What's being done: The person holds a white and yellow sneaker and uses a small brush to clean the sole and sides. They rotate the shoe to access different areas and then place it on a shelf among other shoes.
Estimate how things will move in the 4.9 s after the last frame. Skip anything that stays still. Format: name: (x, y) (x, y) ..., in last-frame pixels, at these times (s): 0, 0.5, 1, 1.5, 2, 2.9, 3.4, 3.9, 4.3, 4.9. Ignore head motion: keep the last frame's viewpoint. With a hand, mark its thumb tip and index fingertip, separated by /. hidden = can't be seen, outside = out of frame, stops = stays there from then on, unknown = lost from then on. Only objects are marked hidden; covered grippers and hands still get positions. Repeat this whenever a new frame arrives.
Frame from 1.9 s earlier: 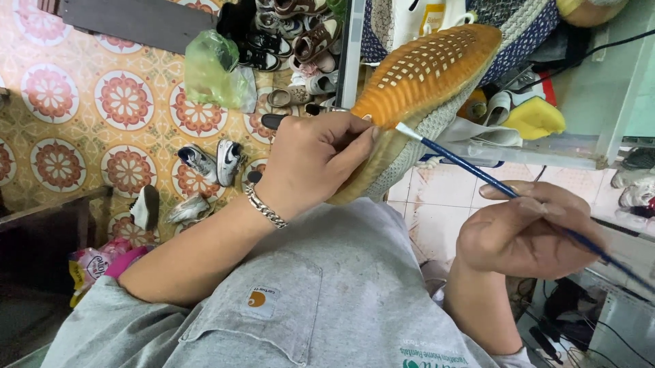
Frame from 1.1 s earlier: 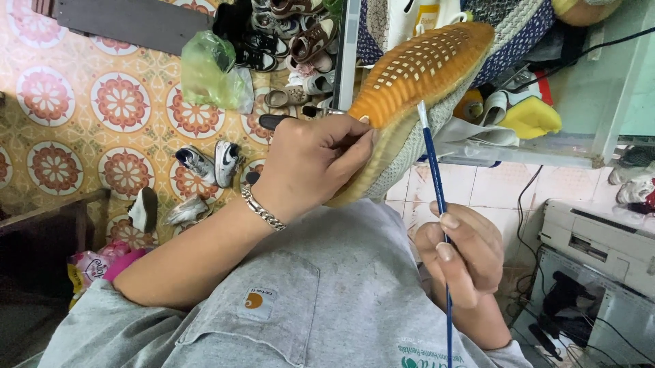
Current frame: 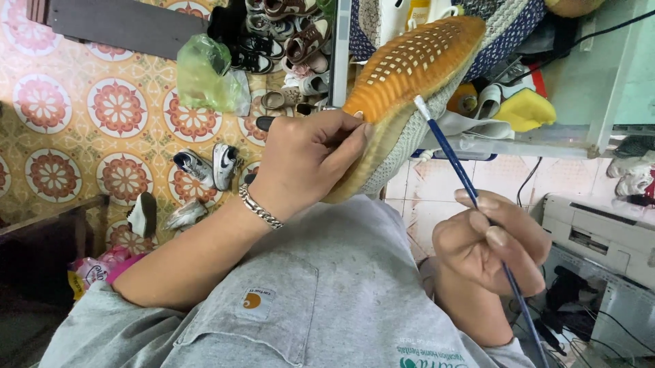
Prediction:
long blue paintbrush: (479, 206) (447, 217) (465, 216) (600, 149) (526, 111) (607, 133) (602, 140) (506, 103) (605, 123) (596, 133)
left hand: (365, 128)/(360, 142) (365, 128)/(359, 143) (365, 129)/(359, 142) (367, 127)/(368, 127) (363, 135)/(376, 132) (365, 139)/(375, 135) (365, 149)/(375, 133) (350, 144)/(361, 132) (352, 142)/(357, 119) (349, 138)/(359, 127)
right hand: (483, 211)/(496, 240) (455, 235)/(486, 250) (469, 231)/(505, 244) (622, 143)/(640, 151) (495, 101)/(502, 106) (626, 117)/(628, 140) (597, 123)/(615, 141) (478, 97)/(488, 99) (598, 107)/(615, 121) (621, 124)/(621, 145)

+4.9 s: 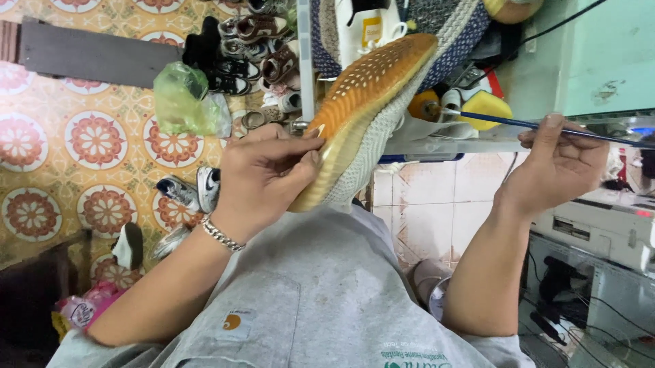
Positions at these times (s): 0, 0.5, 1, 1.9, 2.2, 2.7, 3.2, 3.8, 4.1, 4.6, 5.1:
long blue paintbrush: (542, 127) (477, 182) (453, 166) (445, 199) (446, 205) (447, 240) (447, 217) (427, 247) (419, 251) (433, 245) (500, 181)
left hand: (313, 151)/(321, 140) (313, 156)/(322, 143) (312, 157)/(324, 144) (316, 160)/(323, 144) (316, 160)/(323, 143) (332, 197)/(320, 146) (333, 197)/(320, 146) (333, 195)/(320, 147) (333, 196)/(317, 146) (336, 197)/(321, 147) (331, 195)/(319, 145)
right hand: (561, 117)/(565, 136) (528, 172)/(546, 174) (480, 159)/(496, 164) (452, 205)/(484, 211) (438, 205)/(480, 212) (462, 252)/(479, 238) (512, 247)/(481, 228) (404, 253)/(449, 249) (392, 244)/(436, 249) (493, 295)/(462, 255) (575, 235)/(558, 226)

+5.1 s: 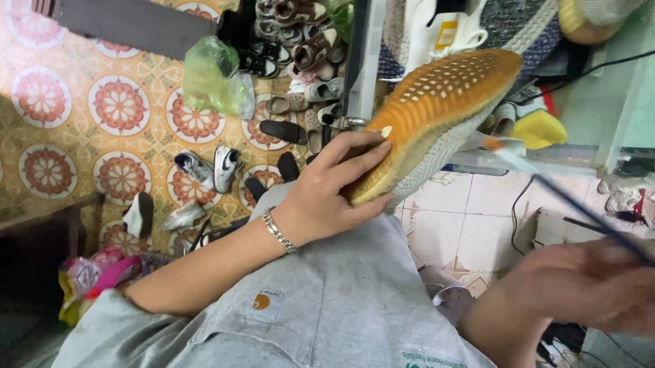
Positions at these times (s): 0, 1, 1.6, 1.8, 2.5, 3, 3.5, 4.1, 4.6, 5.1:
grey knit sneaker with orange sole: (432, 121) (444, 125) (437, 126) (440, 125) (443, 129) (438, 133) stops
long blue paintbrush: (573, 204) (558, 124) (612, 142) (626, 150) (586, 153) (511, 218) (506, 217) (503, 232) (502, 229) (506, 238)
left hand: (391, 195)/(389, 143) (383, 201)/(393, 156) (382, 205)/(388, 156) (374, 198)/(386, 149) (364, 196)/(379, 147) (360, 186)/(379, 147) (360, 185)/(379, 149) (361, 186)/(379, 149) (369, 204)/(378, 147) (372, 213)/(380, 145)
right hand: outside/(632, 259) (524, 113)/(536, 120) (613, 124)/(625, 140) (652, 142)/(648, 163) (627, 152)/(623, 161) (575, 220)/(587, 228) (536, 208)/(555, 221) (525, 228)/(547, 246) (511, 215)/(544, 240) (532, 247)/(551, 252)

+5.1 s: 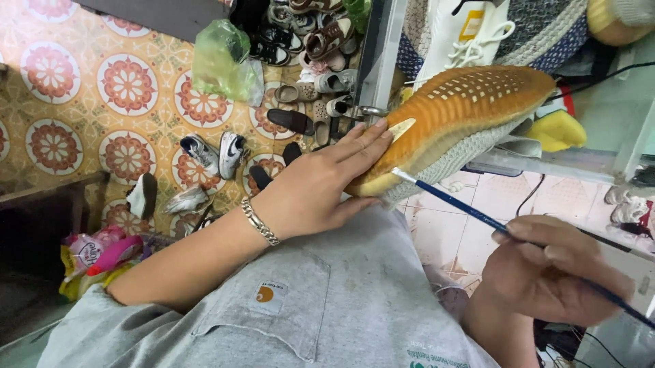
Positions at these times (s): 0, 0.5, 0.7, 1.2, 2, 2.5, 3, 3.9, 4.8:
grey knit sneaker with orange sole: (452, 125) (444, 127) (449, 129) (445, 135) (392, 121) outside outside stops
long blue paintbrush: (517, 237) outside outside (594, 139) (625, 239) (642, 275) outside (648, 193) (599, 157)
left hand: (378, 205)/(392, 134) (383, 198)/(389, 132) (384, 197)/(393, 139) (388, 198)/(396, 140) (285, 138)/(308, 128) outside (573, 61)/(562, 20) (449, 128)/(477, 139) (479, 135)/(492, 119)
right hand: (544, 248)/(564, 255) outside outside (539, 151)/(515, 117) (556, 212)/(559, 216) (609, 294)/(618, 276) outside (602, 141)/(605, 134) (548, 125)/(540, 110)

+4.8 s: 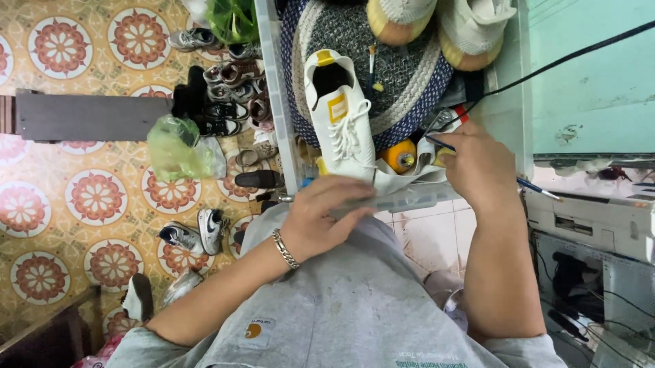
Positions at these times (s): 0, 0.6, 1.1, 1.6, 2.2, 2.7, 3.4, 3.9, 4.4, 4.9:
long blue paintbrush: (496, 172) (534, 190) (542, 163) hidden hidden hidden (461, 203) (481, 168) (450, 160) (453, 164)
white sneaker with yellow tabs: (341, 118) (341, 118) (336, 131) (290, 178) (298, 86) (312, 43) stops
yellow sponge: (442, 155) (455, 155) (484, 123) (479, 116) (474, 107) stops
clear plastic bag: outside outside outside outside hidden hidden (432, 243) (418, 236) (421, 237) (426, 231)
left hand: (372, 206)/(375, 191) (374, 159)/(388, 115) (344, 131)/(330, 121) (266, 168)/(255, 171) (256, 22)/(239, 28) (476, 241)/(513, 213) (377, 168)/(405, 143) (361, 169)/(380, 143) (272, 243)/(283, 235) (171, 271)/(179, 262)
right hand: (447, 156)/(438, 143) (458, 164)/(473, 129) (497, 135)/(531, 99) outside (517, 117)/(511, 126) unknown

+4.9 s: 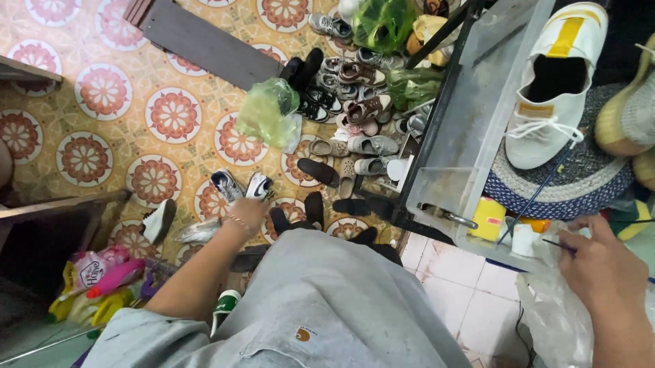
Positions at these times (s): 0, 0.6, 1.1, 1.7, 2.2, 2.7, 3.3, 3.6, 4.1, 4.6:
clear plastic bag: (558, 307) (575, 299) hidden hidden hidden hidden hidden hidden hidden hidden
left hand: (257, 218)/(264, 214) (227, 287)/(231, 279) (181, 166)/(197, 145) (146, 117)/(174, 121) (203, 93)/(221, 80) (197, 59)/(209, 46) outside outside outside outside
right hand: (568, 249)/(558, 244) (632, 258)/(616, 252) (396, 225)/(402, 217) (298, 202)/(308, 212) (317, 204)/(313, 215) (322, 206)/(314, 219) (255, 109)/(261, 118) (222, 75)/(230, 88) (187, 98)/(192, 104) (220, 88)/(211, 99)

